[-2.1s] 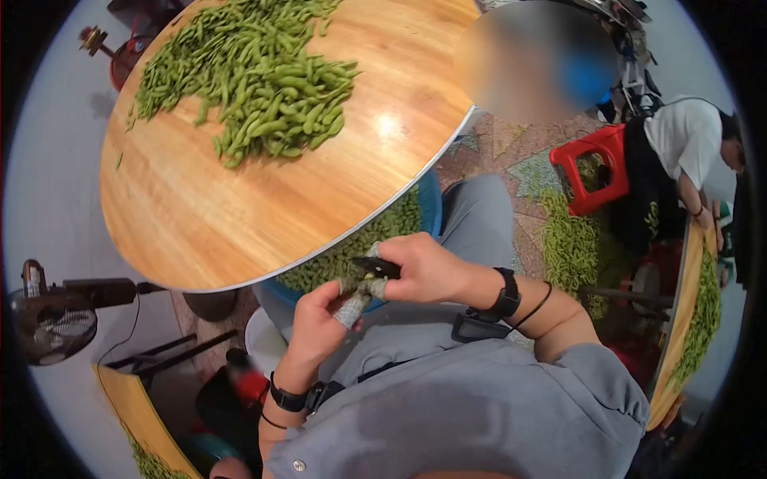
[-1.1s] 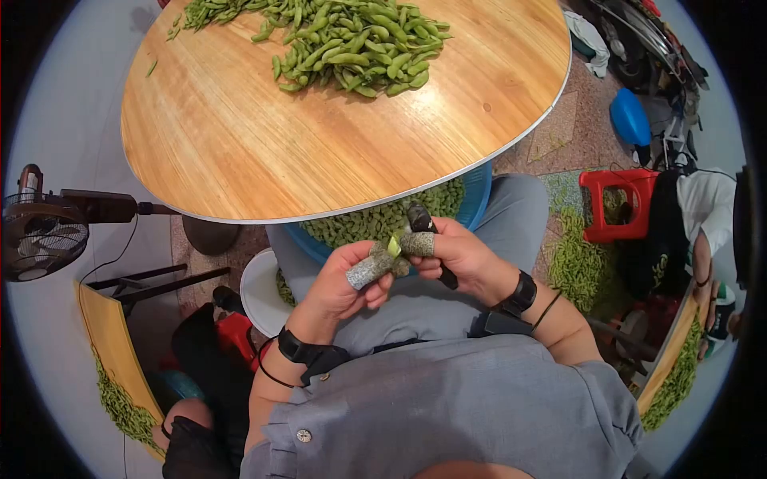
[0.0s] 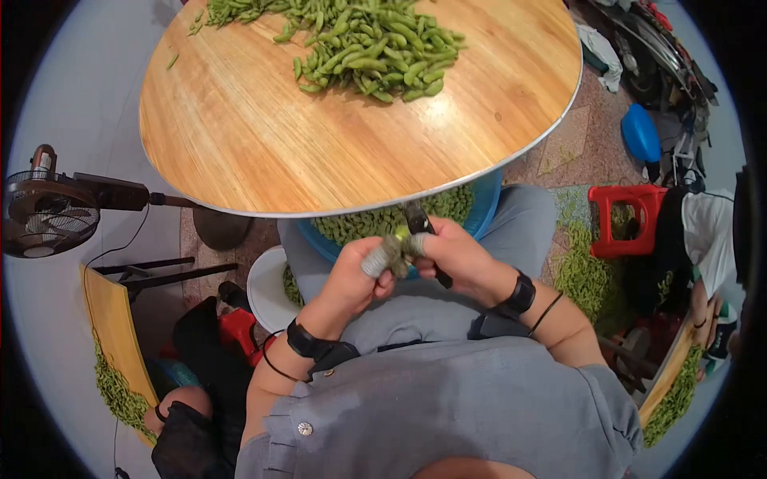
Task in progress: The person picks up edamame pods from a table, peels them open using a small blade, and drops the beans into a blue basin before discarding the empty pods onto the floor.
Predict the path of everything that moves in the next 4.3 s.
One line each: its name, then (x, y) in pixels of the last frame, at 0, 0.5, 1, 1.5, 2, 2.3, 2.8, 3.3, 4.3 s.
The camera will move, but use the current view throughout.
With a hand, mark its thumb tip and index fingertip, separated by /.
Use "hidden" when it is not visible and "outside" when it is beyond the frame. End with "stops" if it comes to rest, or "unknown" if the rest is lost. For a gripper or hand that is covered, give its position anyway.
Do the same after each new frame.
small black blade: (419, 223) (439, 243) (437, 233) (433, 226) (434, 233) (432, 235) (424, 229) (427, 227) (418, 226)
green edamame pod: (400, 235) (423, 256) (422, 250) (420, 247) (409, 254) (400, 254) (413, 253) (406, 246) (398, 236)
left hand: (397, 253)/(401, 265) (416, 275)/(415, 285) (410, 260)/(417, 267) (410, 260)/(414, 270) (391, 276)/(402, 269) (382, 260)/(382, 256) (409, 266)/(408, 268) (399, 249)/(405, 261) (392, 248)/(397, 258)
right hand: (407, 245)/(404, 247) (433, 265)/(427, 264) (427, 251)/(426, 256) (419, 242)/(422, 242) (417, 251)/(417, 238) (427, 243)/(428, 229) (411, 247)/(414, 242) (408, 248)/(409, 233) (406, 244)/(402, 238)

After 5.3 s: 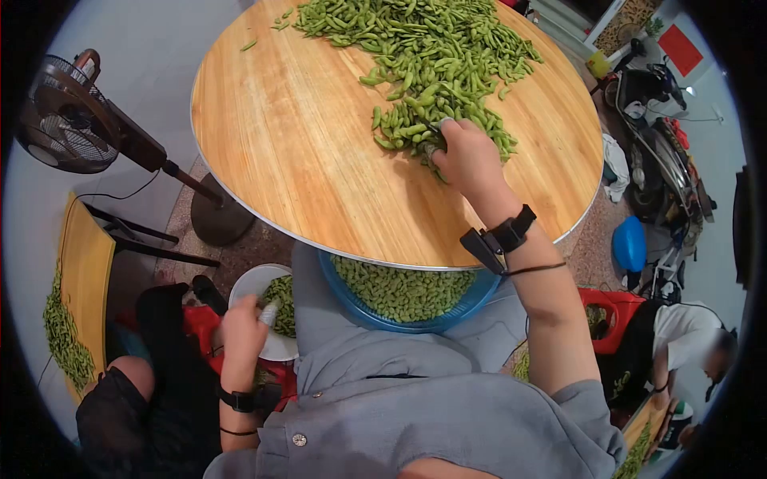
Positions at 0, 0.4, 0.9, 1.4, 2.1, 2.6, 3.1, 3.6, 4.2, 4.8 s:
small black blade: (436, 135) (489, 190) (474, 273) (465, 282) (457, 293) (470, 293) (437, 307) (440, 294) (487, 203) (456, 280)
green edamame pod: hidden (465, 187) (422, 242) (447, 265) (440, 284) (442, 291) (424, 314) (332, 295) hidden hidden
green edamame pod: hidden hidden (445, 187) (445, 187) (445, 187) (445, 187) (445, 187) (445, 187) (450, 224) (433, 270)
left hand: (273, 311)/(256, 306) (443, 286)/(437, 287) (421, 263)/(436, 258) (430, 295)/(439, 296) (426, 295)/(422, 290) (422, 310)/(427, 313) (408, 328)/(416, 327) (322, 316)/(325, 297) (359, 292)/(371, 271) (429, 288)/(434, 286)
right hand: (441, 148)/(451, 137) (476, 196)/(483, 182) (456, 294)/(458, 261) (469, 303)/(452, 278) (456, 305)/(441, 289) (455, 302)/(447, 289) (431, 326)/(440, 309) (448, 303)/(442, 288) (463, 211)/(463, 211) (459, 299)/(444, 271)

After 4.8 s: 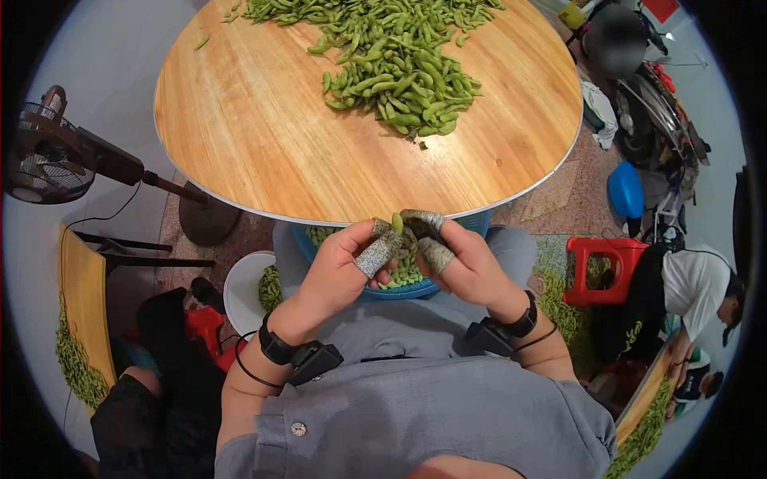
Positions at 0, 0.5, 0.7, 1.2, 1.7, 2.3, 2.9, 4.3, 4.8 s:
small black blade: (422, 230) (432, 240) (422, 245) (429, 250) (436, 253) (427, 250) (430, 261) (588, 223) (436, 210)
green edamame pod: (397, 224) (403, 227) (399, 239) (403, 240) (416, 261) (397, 269) (409, 283) hidden hidden
green edamame pod: hidden hidden hidden hidden hidden hidden hidden (416, 131) (408, 223)
left hand: (391, 241)/(399, 240) (399, 250)/(398, 237) (394, 255)/(386, 245) (395, 260)/(387, 247) (399, 284)/(410, 283) (381, 285)/(388, 286) (406, 296)/(413, 302) (409, 150)/(414, 138) (408, 246)/(412, 243)
right hand: (427, 250)/(408, 223) (435, 263)/(409, 225) (428, 265)/(399, 234) (433, 269)/(410, 252) (428, 271)/(433, 252) (430, 260)/(436, 248) (416, 275)/(412, 277) (570, 217)/(575, 209) (429, 225)/(419, 216)

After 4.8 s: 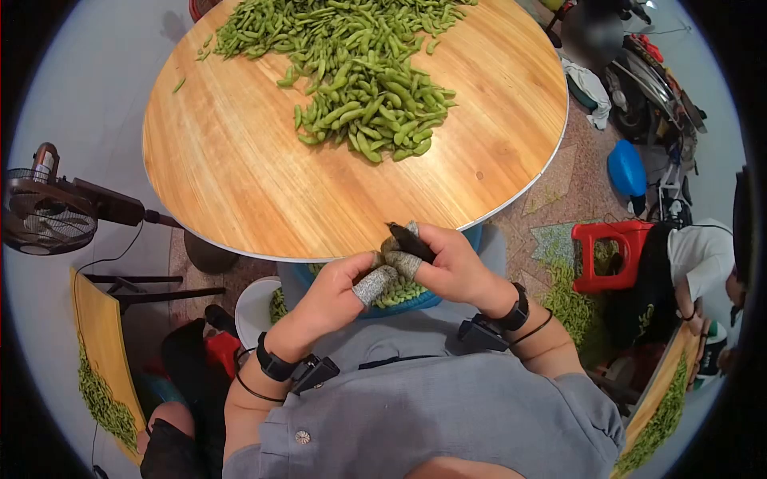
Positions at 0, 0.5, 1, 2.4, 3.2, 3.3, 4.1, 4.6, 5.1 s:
small black blade: (410, 242) (413, 259) (410, 262) (416, 151) (436, 232) (429, 231) (405, 260) (419, 265) (399, 290)
green edamame pod: (383, 257) (385, 247) (388, 259) (310, 288) hidden hidden hidden hidden hidden
green edamame pod: hidden hidden hidden (400, 156) (402, 258) (398, 249) (383, 257) (394, 268) (395, 301)
left hand: (386, 279)/(391, 274) (384, 266)/(389, 260) (381, 267)/(382, 276) (308, 304)/(310, 286) (389, 268)/(402, 267) (379, 265)/(392, 261) (365, 272)/(374, 270) (382, 276)/(389, 282) (380, 318)/(387, 319)
right hand: (403, 259)/(393, 249) (421, 280)/(395, 243) (414, 275)/(386, 254) (403, 169)/(413, 153) (421, 256)/(405, 237) (421, 254)/(404, 232) (409, 273)/(379, 251) (429, 285)/(400, 263) (403, 308)/(410, 287)

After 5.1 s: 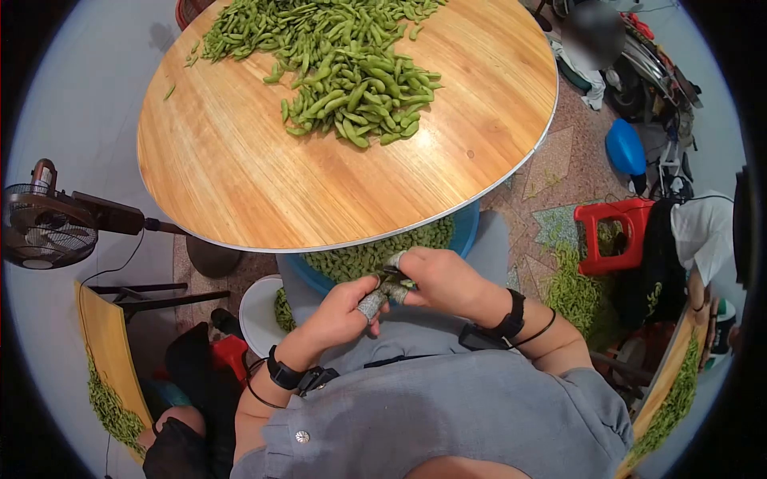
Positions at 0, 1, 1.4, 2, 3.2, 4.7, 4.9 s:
small black blade: (394, 274) (395, 262) (417, 226) (414, 199) (391, 246) (412, 253) (398, 264)
green edamame pod: (391, 286) (377, 283) (305, 284) hidden hidden hidden hidden
green edamame pod: hidden hidden hidden (380, 188) (371, 245) (380, 269) (379, 276)
left hand: (376, 305)/(384, 305) (376, 298)/(378, 300) (302, 302)/(296, 298) (353, 272)/(366, 262) (362, 268)/(359, 255) (367, 290)/(372, 288) (366, 287)/(368, 285)
right hand: (399, 293)/(405, 271) (381, 280)/(382, 281) (412, 237)/(408, 220) (401, 212)/(398, 193) (394, 260)/(369, 236) (412, 267)/(416, 255) (396, 274)/(396, 263)

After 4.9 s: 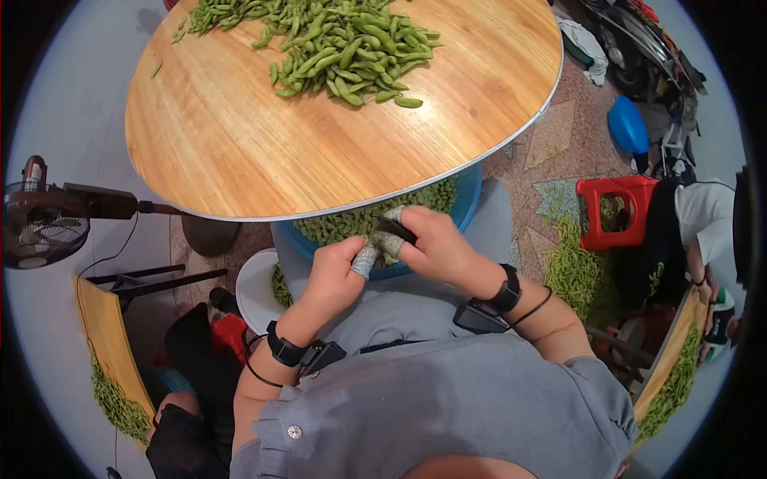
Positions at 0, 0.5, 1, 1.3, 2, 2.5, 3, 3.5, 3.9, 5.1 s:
small black blade: (397, 229) (401, 233) (409, 222) (418, 201) (412, 211) (395, 230) (396, 225) (395, 230) (398, 227) (410, 232)
green edamame pod: (376, 243) (382, 251) (369, 249) (325, 252) hidden hidden hidden hidden hidden hidden
green edamame pod: (409, 102) (409, 102) (409, 102) (409, 102) (387, 233) (373, 224) (376, 231) (379, 229) (375, 225) (380, 257)
left hand: (363, 255)/(365, 254) (383, 265)/(382, 265) (357, 261)/(357, 266) (313, 263)/(320, 270) (363, 243)/(364, 235) (359, 238)/(368, 230) (361, 238)/(362, 227) (371, 243)/(370, 236) (358, 244)/(358, 236) (384, 275)/(389, 270)
right hand: (395, 240)/(395, 228) (386, 247)/(387, 253) (395, 235)/(393, 227) (408, 213)/(401, 196) (398, 232)/(403, 214) (406, 251)/(373, 222) (396, 244)/(367, 224) (397, 241)/(377, 229) (398, 244)/(384, 239) (393, 249)/(398, 241)

